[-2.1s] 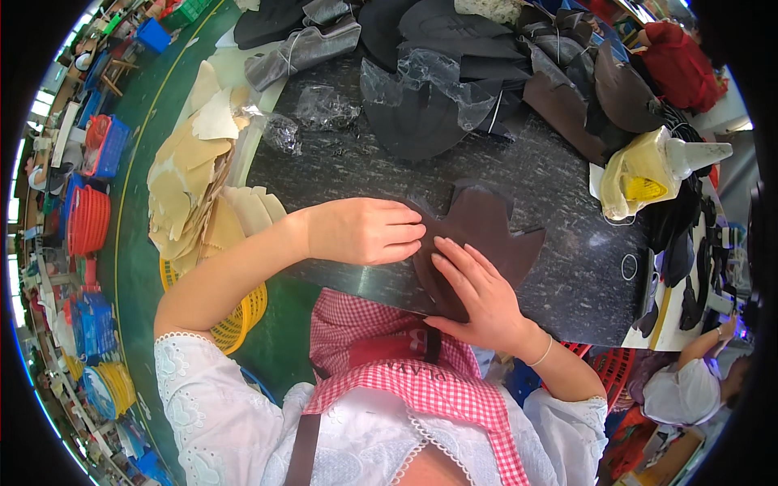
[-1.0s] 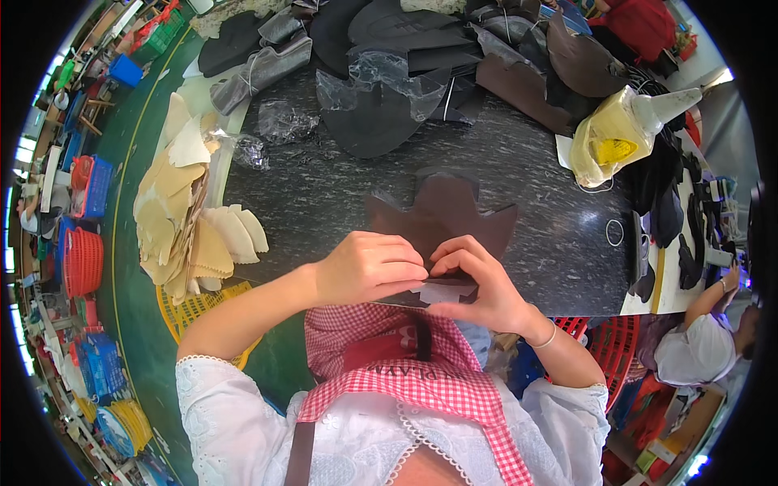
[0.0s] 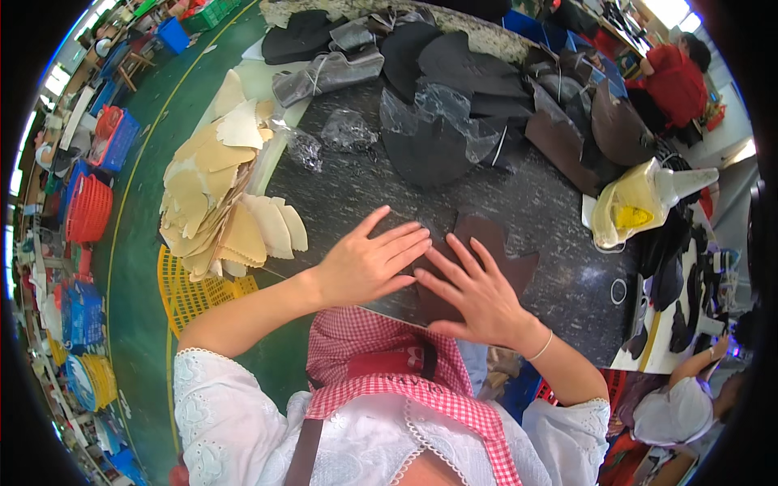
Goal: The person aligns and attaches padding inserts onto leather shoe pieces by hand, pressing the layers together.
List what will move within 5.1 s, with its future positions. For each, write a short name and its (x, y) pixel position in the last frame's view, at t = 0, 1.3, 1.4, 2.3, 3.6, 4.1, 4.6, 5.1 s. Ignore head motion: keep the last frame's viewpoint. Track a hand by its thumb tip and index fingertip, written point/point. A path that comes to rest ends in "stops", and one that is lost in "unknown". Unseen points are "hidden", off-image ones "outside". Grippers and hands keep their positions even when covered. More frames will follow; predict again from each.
white serrated padding insert: hidden (368, 236) (379, 238) (408, 407) (466, 289) (509, 308) stops
brown leather shoe piece: (559, 148) (559, 148) (559, 148) (559, 148) (552, 136) (578, 144) (559, 221) (557, 229)
left hand: (406, 278)/(425, 242) (383, 279)/(407, 272) (387, 279)/(411, 275) (329, 347)/(360, 349) (431, 355)/(465, 311) (531, 171)/(572, 165) (547, 234)/(551, 222) (540, 201)/(565, 186)
right hand: (433, 330)/(422, 272) (436, 281)/(423, 292) (444, 283)/(430, 296) (490, 353)/(502, 357) (553, 181)/(563, 182) (593, 153)/(593, 155) (585, 231)/(587, 219) (588, 274)/(606, 258)

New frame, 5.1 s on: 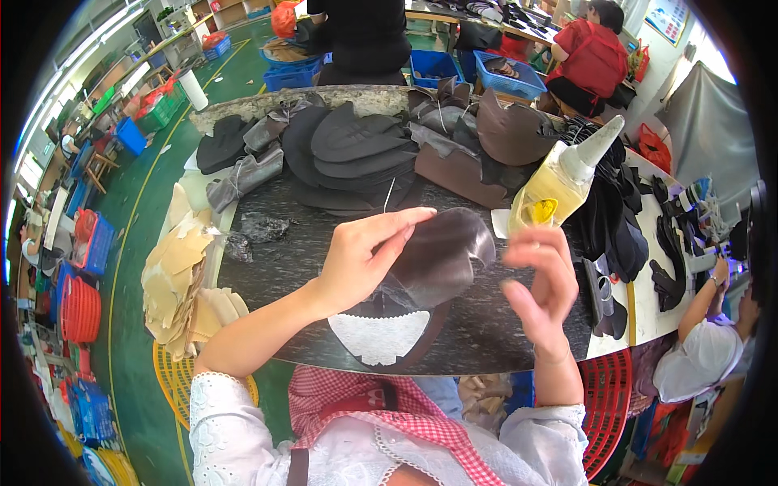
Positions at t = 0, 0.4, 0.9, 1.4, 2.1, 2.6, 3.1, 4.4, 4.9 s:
brown leather shoe piece: (435, 255) (453, 277) (453, 286) (443, 283) (465, 266) (480, 273) (367, 285) (376, 374) (376, 342)
clear plastic backing film: hidden hidden hidden hidden (450, 293) (456, 288) (492, 296) hidden hidden
left hand: (411, 236)/(430, 214) (420, 295)/(437, 272) (426, 291)/(432, 280) (430, 280)/(432, 227) (427, 266)/(443, 209) (455, 247)/(458, 241) (321, 228)/(348, 231) (363, 389)/(385, 351) (356, 344)/(374, 319)
right hand: (477, 286)/(486, 265) (437, 293)/(441, 287) (440, 300)/(440, 295) (442, 300)/(446, 299) (474, 272)/(479, 290) (456, 281)/(468, 287) (521, 296)/(518, 298) (416, 380)/(385, 350) (450, 327)/(439, 318)

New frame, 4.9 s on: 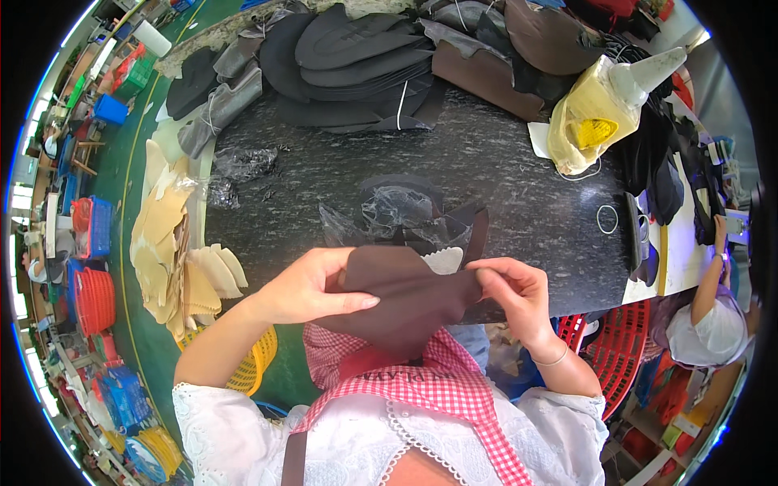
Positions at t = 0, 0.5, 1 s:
brown leather shoe piece: (401, 299) (409, 259) (400, 257)
left hand: (375, 299)/(394, 264) (385, 241)/(397, 212) (358, 257)/(371, 207)
right hand: (486, 268)/(472, 257) (469, 233)/(475, 208) (417, 272)/(411, 251)

